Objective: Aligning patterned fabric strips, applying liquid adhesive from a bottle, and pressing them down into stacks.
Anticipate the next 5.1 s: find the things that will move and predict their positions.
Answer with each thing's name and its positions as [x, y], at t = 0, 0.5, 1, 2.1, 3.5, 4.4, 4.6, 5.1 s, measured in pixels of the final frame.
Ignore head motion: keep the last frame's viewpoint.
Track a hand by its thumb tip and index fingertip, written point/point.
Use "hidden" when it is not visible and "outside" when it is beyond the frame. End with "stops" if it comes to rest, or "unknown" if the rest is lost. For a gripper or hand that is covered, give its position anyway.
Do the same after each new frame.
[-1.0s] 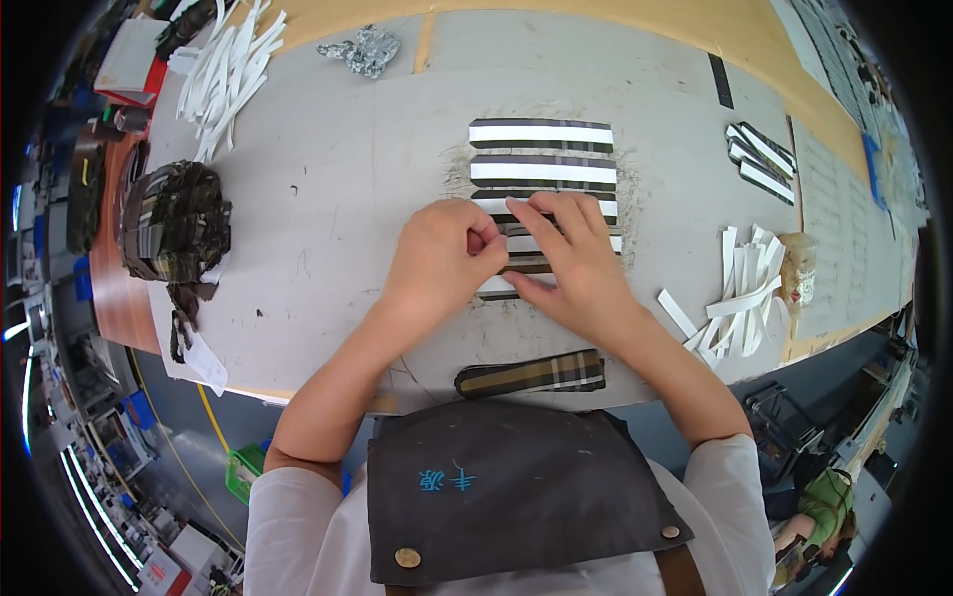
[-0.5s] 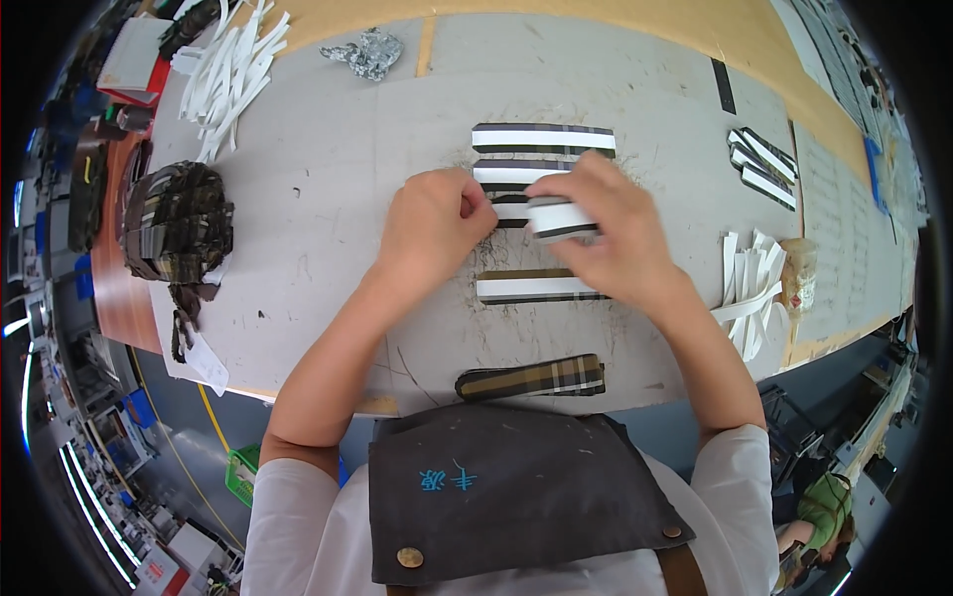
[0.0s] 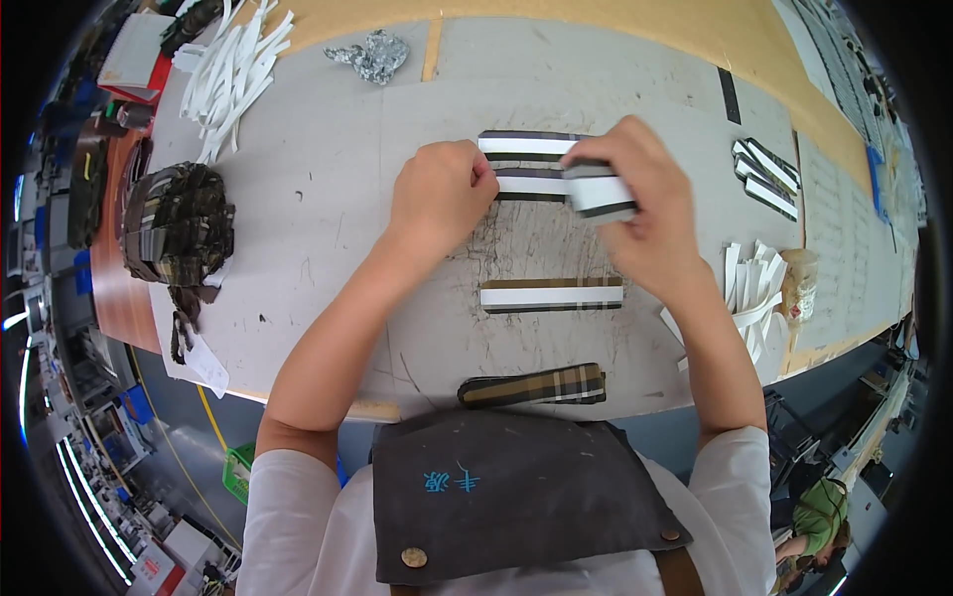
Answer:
fabric strip with white backing: [600, 194] [577, 133] [542, 134] [600, 262] [805, 178] [769, 175] stops
olive plaid fabric strip: [532, 384] [532, 384] [532, 384] [532, 384] [532, 384] [533, 381] [536, 379] [542, 357]
left hand: [485, 175]/[474, 174] [477, 139]/[470, 131] [487, 124]/[484, 124] [478, 285]/[470, 272] [434, 267]/[439, 290] [487, 388]/[474, 380] [484, 385]/[477, 378] [477, 351]/[474, 349]
right hand: [580, 194]/[591, 148] [576, 144]/[570, 114] [544, 152]/[544, 123] [601, 273]/[585, 243] [794, 164]/[801, 146] [582, 393]/[593, 361] [577, 396]/[588, 359] [598, 366]/[594, 345]

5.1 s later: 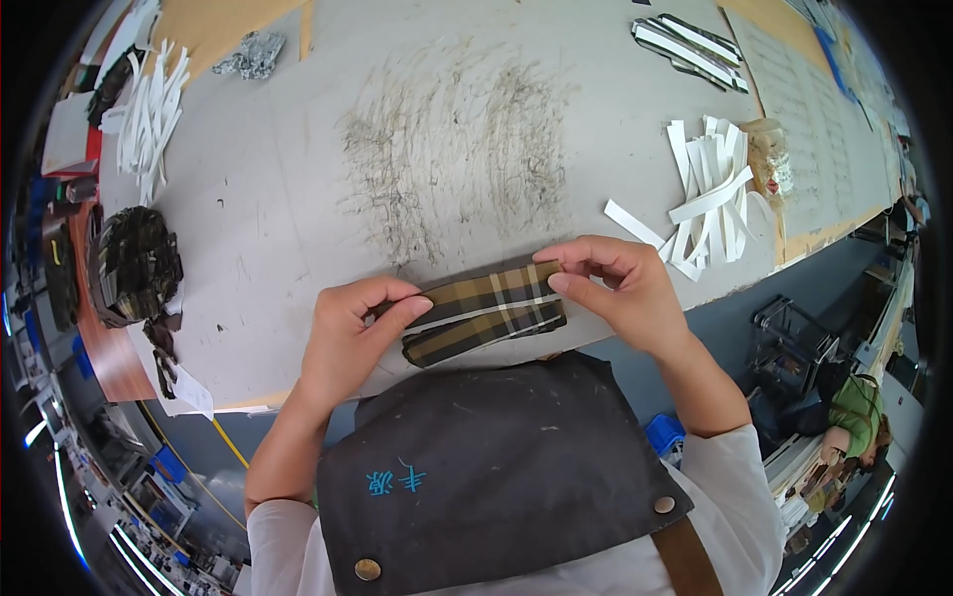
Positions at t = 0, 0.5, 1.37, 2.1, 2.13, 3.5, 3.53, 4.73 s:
olive plaid fabric strip: [484, 292] [474, 259] [468, 226] [461, 111] [460, 107] [429, 82] stops
olive plaid fabric strip: [485, 334] [485, 334] [485, 334] [485, 334] [485, 334] [482, 331] [483, 330] [462, 244]
left hand: [418, 304]/[416, 303] [405, 275]/[402, 276] [402, 247]/[398, 248] [386, 132]/[387, 125] [384, 127]/[385, 120] [470, 345]/[455, 335] [469, 345]/[454, 334] [399, 263]/[397, 264]
right hand: [553, 288]/[542, 266] [565, 249]/[535, 233] [542, 242]/[545, 219] [544, 99]/[549, 110] [541, 94]/[547, 104] [523, 337]/[504, 312] [521, 337]/[502, 312] [557, 236]/[535, 221]

